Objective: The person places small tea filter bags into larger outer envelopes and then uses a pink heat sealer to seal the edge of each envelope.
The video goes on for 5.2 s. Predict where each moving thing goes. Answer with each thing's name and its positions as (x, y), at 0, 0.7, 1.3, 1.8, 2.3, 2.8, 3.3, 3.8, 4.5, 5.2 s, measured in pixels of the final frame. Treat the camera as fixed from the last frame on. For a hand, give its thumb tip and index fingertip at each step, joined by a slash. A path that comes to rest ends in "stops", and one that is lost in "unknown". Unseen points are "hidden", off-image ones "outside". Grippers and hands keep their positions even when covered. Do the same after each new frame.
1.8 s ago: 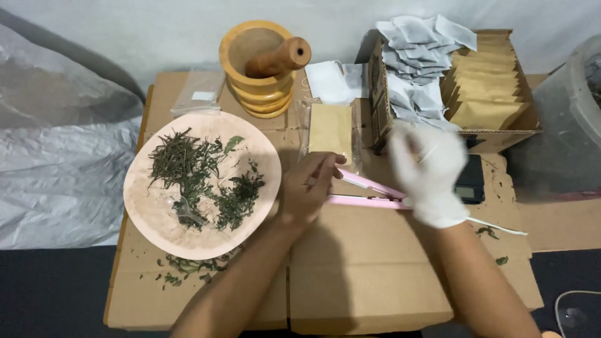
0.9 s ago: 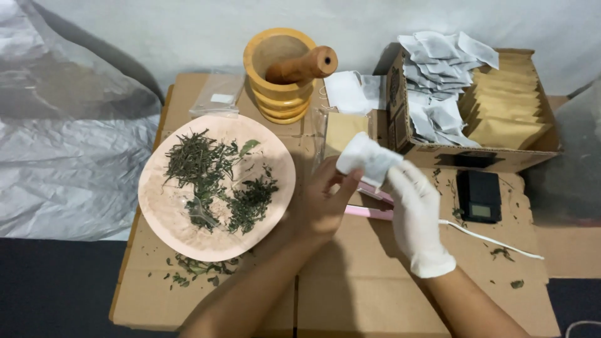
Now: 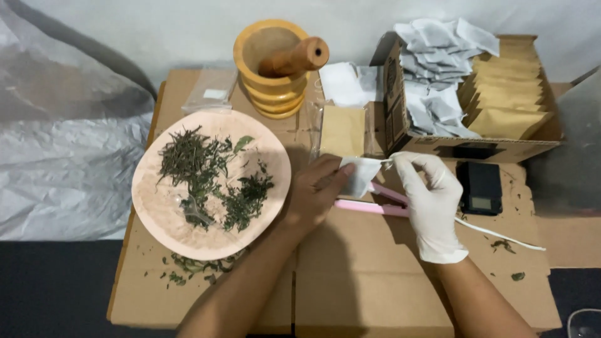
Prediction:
white tea filter bag: (360, 176) (373, 168) (367, 182) (319, 149) (324, 161) (340, 178) (351, 186) (357, 190) stops
pink heat sealer: (377, 200) (377, 200) (377, 200) (375, 196) (391, 180) (361, 176) (363, 181) (366, 185) stops
left hand: (350, 169)/(350, 173) (366, 182)/(377, 174) (367, 185)/(362, 168) (331, 148)/(325, 145) (323, 161)/(324, 157) (343, 180)/(346, 175) (352, 190)/(356, 184) (352, 196)/(355, 191) (347, 198)/(349, 185) (350, 193)/(352, 181)
right hand: (397, 161)/(398, 160) (375, 172)/(373, 182) (386, 174)/(386, 181) (364, 210)/(376, 162) (398, 205)/(389, 169) (354, 199)/(363, 170) (354, 198)/(365, 182) (363, 200)/(372, 183) stops

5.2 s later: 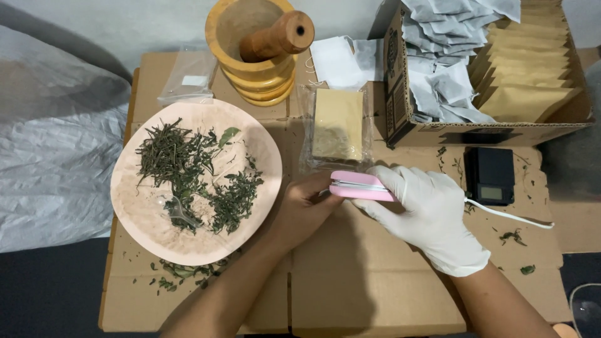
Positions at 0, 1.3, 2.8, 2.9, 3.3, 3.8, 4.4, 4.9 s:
left hand: (349, 190)/(351, 177) (352, 204)/(353, 175) (344, 192)/(352, 182) (344, 190)/(353, 180) (345, 194)/(353, 175) (353, 206)/(352, 173) (352, 201)/(350, 172) (368, 209)/(362, 183)
right hand: (363, 196)/(374, 176) (368, 198)/(379, 183) (364, 201)/(380, 182) (363, 201)/(380, 184) (365, 198)/(377, 185) (364, 199)/(379, 187) (376, 184)/(377, 181) (383, 177)/(391, 202)

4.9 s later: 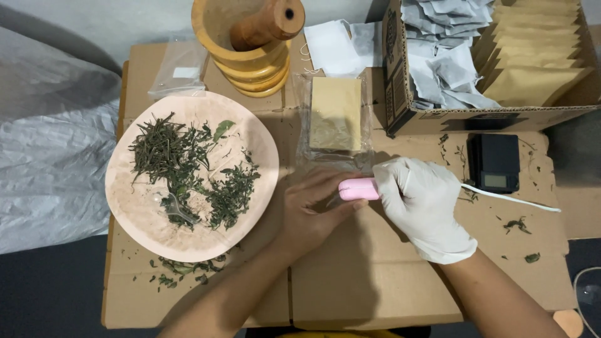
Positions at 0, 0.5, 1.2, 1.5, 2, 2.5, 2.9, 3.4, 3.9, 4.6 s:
pink heat sealer: (367, 189) (366, 181) (361, 189) (362, 189) (364, 193) (373, 202) stops
left hand: (365, 201)/(358, 174) (362, 195)/(357, 167) (368, 208)/(358, 181) (366, 207)/(358, 180) (369, 210)/(364, 182) (373, 219)/(371, 185) (366, 212)/(369, 204) (364, 213)/(361, 215) (362, 215)/(344, 227) (366, 219)/(335, 230)
right hand: (381, 168)/(390, 193) (393, 153)/(402, 187) (386, 162)/(398, 195) (382, 162)/(395, 188) (383, 167)/(394, 195) (395, 166)/(404, 199) (391, 180)/(403, 202) (394, 171)/(384, 194) (389, 160)/(389, 198) (374, 174)/(378, 215)

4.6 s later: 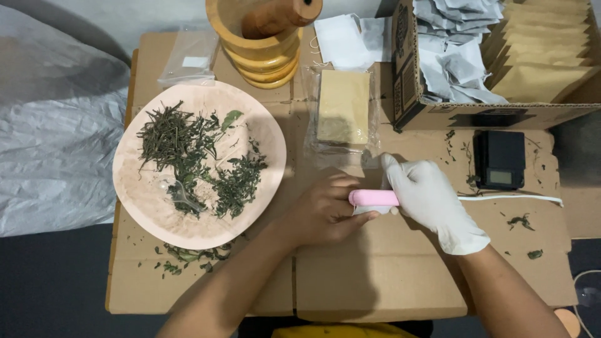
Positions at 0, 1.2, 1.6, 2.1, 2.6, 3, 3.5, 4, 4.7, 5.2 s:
white tea filter bag: (372, 209) (377, 221) (379, 222) (380, 223) (374, 208) (363, 197) (366, 194) (370, 204) (368, 191) (366, 192)
pink heat sealer: (379, 198) (384, 208) (385, 210) (388, 210) (381, 183) (385, 180) (380, 182) (377, 188) (377, 191) (374, 193)
left hand: (376, 211)/(344, 222) (375, 224)/(349, 231) (379, 227)/(353, 232) (378, 227)/(354, 232) (374, 211)/(364, 213) (370, 188)/(367, 198) (373, 190)/(372, 195) (369, 195)/(361, 206) (381, 208)/(381, 182) (381, 208)/(377, 179)
right hand: (383, 168)/(386, 209) (379, 179)/(385, 215) (378, 183)/(385, 219) (374, 180)/(389, 219) (394, 148)/(385, 177) (411, 152)/(399, 171) (402, 155)/(398, 179) (405, 157)/(397, 185) (409, 158)/(398, 188) (397, 159)/(396, 195)

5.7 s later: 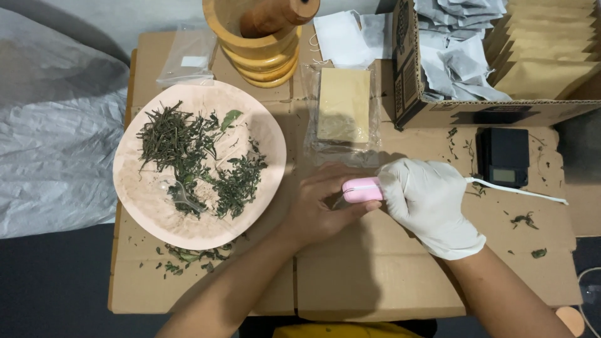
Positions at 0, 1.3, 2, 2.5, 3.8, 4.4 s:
white tea filter bag: hidden hidden (374, 222) (376, 226) (380, 240) (359, 180)
pink heat sealer: (369, 189) (380, 190) (378, 197) (378, 204) (388, 213) (402, 183)
left hand: (378, 203)/(375, 182) (386, 205)/(380, 183) (382, 211)/(360, 227) (382, 223)/(358, 237) (370, 240)/(336, 250) (360, 171)/(364, 169)
right hand: (385, 170)/(393, 193) (400, 164)/(404, 194) (389, 163)/(410, 203) (380, 173)/(399, 215) (380, 188)/(393, 213) (398, 148)/(380, 191)

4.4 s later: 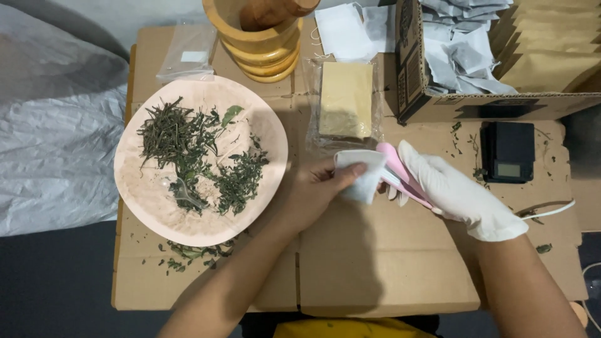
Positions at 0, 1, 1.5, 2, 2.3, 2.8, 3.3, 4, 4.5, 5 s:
white tea filter bag: (361, 175) (368, 171) (364, 170) (363, 175) (361, 178) (362, 178) (357, 191) (363, 175) stops
pink heat sealer: (404, 177) (383, 166) (377, 171) (374, 173) stops
left hand: (361, 165)/(365, 163) (359, 178)/(349, 191) (353, 180)/(360, 183) (354, 173)/(357, 181) (359, 174)/(363, 179) (355, 172)/(363, 175) (358, 175)/(363, 169) (358, 177)/(366, 165) (360, 176)/(369, 164) (361, 176)/(370, 171)
right hand: (400, 141)/(382, 186) (372, 190)/(390, 147) (372, 194)/(381, 154) (374, 184)/(379, 164) (370, 182)/(374, 165) (371, 181)/(376, 166) (365, 182)/(376, 170) (372, 180)/(381, 170) stops

